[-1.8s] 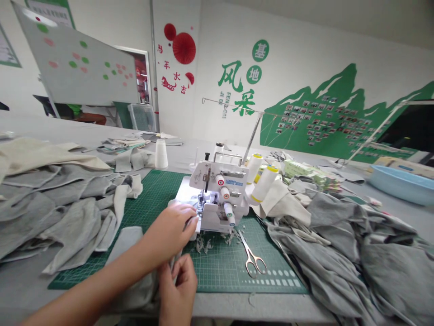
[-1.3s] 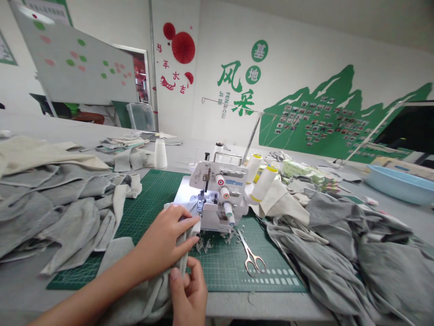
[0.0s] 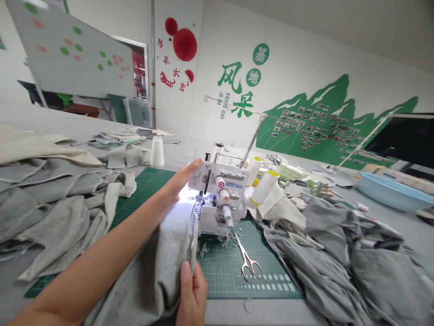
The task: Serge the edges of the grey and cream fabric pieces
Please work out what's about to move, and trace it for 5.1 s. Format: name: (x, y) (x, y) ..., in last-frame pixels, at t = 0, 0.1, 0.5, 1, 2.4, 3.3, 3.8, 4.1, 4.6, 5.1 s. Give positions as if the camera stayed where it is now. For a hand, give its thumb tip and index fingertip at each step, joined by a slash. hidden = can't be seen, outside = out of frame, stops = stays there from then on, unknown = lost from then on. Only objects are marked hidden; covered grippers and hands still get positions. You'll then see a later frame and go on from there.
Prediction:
grey fabric piece: (160, 263) (161, 262) (159, 264) (155, 279) (148, 272) (152, 260) (150, 267) (140, 265) (142, 260) (142, 260)
left hand: (202, 157)/(211, 170) (203, 158)/(212, 171) (205, 156)/(205, 154) (191, 236)/(199, 220) (179, 247)/(200, 224) (195, 164)/(206, 161) (185, 199)/(188, 199) (186, 247)/(198, 228) (187, 250)/(198, 226) (183, 245)/(199, 227)
right hand: (188, 262)/(174, 258) (188, 262)/(175, 258) (186, 262)/(174, 264) (193, 271)/(179, 281) (183, 256)/(183, 260) (186, 240)/(192, 218) (188, 241)/(193, 219) (186, 262)/(189, 253) (191, 265)/(192, 263) (190, 269)/(181, 262)

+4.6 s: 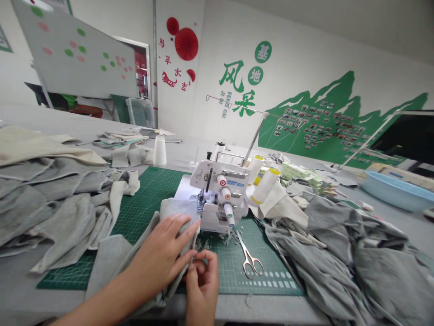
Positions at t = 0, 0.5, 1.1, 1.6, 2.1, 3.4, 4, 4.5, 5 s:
grey fabric piece: (146, 255) (146, 255) (146, 252) (145, 247) (148, 248) (167, 262) (168, 262) (171, 246) (162, 245)
left hand: (189, 246)/(200, 224) (185, 241)/(201, 224) (187, 243)/(200, 224) (193, 248)/(201, 225) (196, 244)/(201, 221) (188, 238)/(194, 226) (187, 227)/(193, 220) (152, 253)/(147, 263) (133, 230)/(131, 235)
right hand: (194, 261)/(195, 259) (192, 265)/(184, 258) (182, 248)/(186, 263) (181, 258)/(177, 268) (176, 265)/(181, 268) (193, 271)/(191, 278) unknown

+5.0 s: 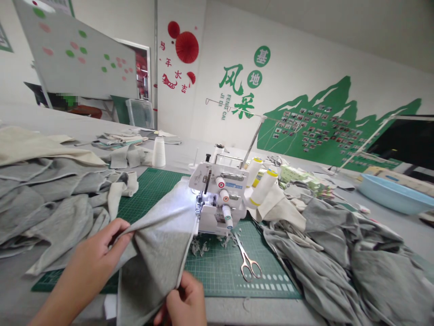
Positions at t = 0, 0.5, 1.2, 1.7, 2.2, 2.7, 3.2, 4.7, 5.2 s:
grey fabric piece: (160, 246) (160, 247) (160, 245) (162, 240) (162, 225) (161, 223) (160, 220) (158, 216) (159, 215)
left hand: (131, 231)/(129, 236) (133, 233)/(130, 237) (137, 232)/(135, 236) (136, 219)/(135, 223) (184, 248)/(195, 228) (192, 247)/(199, 223) (194, 242)/(200, 219) (193, 245)/(201, 223) (190, 255)/(198, 227)
right hand: (161, 284)/(158, 283) (177, 275)/(173, 287) (183, 269)/(173, 292) (173, 274)/(173, 288) (165, 278)/(169, 289) (162, 281)/(167, 289) (163, 284)/(171, 292) (179, 274)/(164, 287) (185, 268)/(173, 285)

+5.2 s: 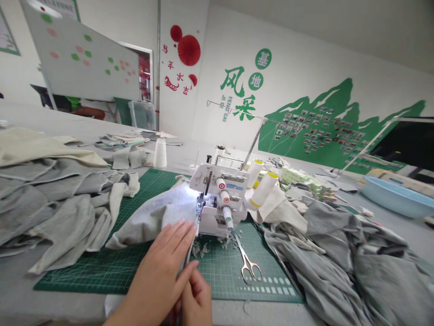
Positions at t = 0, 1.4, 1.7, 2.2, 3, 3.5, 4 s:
grey fabric piece: (160, 216) (161, 212) (161, 210) (162, 208) (160, 205) stops
left hand: (190, 256)/(199, 228) (194, 256)/(201, 228) (191, 251)/(201, 226) (190, 246)/(201, 224) (186, 246)/(198, 231) (187, 244)/(198, 229) (178, 244)/(190, 238)
right hand: (186, 269)/(173, 286) (187, 249)/(182, 265) (189, 248)/(182, 263) (191, 247)/(183, 259) (199, 248)/(187, 262) (224, 259)/(214, 258) (185, 255)/(185, 223)

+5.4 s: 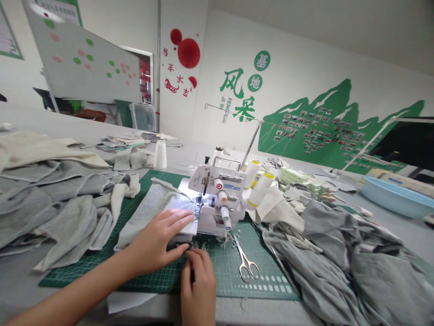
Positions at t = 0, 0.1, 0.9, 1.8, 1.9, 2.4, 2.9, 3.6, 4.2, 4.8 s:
grey fabric piece: (153, 212) (153, 211) (148, 227) (155, 232) (155, 232) (157, 228) (157, 226) (158, 222) (160, 220) (163, 220)
left hand: (183, 241)/(197, 218) (182, 242)/(196, 221) (202, 252)/(198, 217) (192, 252)/(197, 226) (192, 253)/(197, 226) (185, 259)/(191, 229) (184, 256)/(190, 228) (185, 245)/(192, 221) (187, 239)/(194, 218) (182, 261)/(191, 232)
right hand: (193, 264)/(183, 254) (192, 264)/(181, 256) (180, 246)/(177, 250) (185, 262)/(179, 271) (185, 262)/(178, 271) (186, 262)/(178, 261) (184, 262)/(176, 261) (183, 261)/(174, 266) (181, 262)/(173, 265) (186, 266)/(180, 271)

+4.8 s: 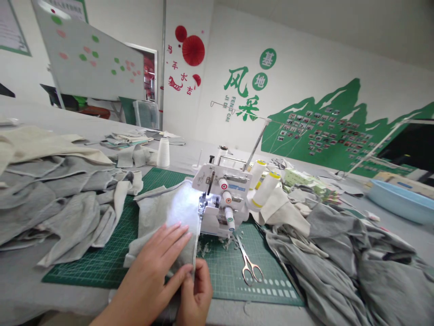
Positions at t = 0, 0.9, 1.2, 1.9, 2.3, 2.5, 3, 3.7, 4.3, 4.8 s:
grey fabric piece: (165, 219) (166, 216) (166, 214) (168, 212) (168, 212) (169, 210) (170, 209) stops
left hand: (185, 263)/(194, 233) (185, 249)/(196, 225) (187, 247)/(196, 223) (184, 266)/(197, 239) (183, 265)/(198, 237) (183, 256)/(198, 234) (182, 253)/(198, 233) (180, 251)/(195, 233) (175, 232)/(190, 232) (173, 236)/(189, 235)
right hand: (189, 267)/(182, 272) (186, 266)/(180, 267) (186, 264)/(180, 267) (184, 259)/(176, 264) (185, 259)/(177, 266) (185, 261)/(173, 267) (184, 260)/(173, 266) (182, 262)/(171, 266) (177, 264)/(168, 266) (173, 276)/(166, 261)

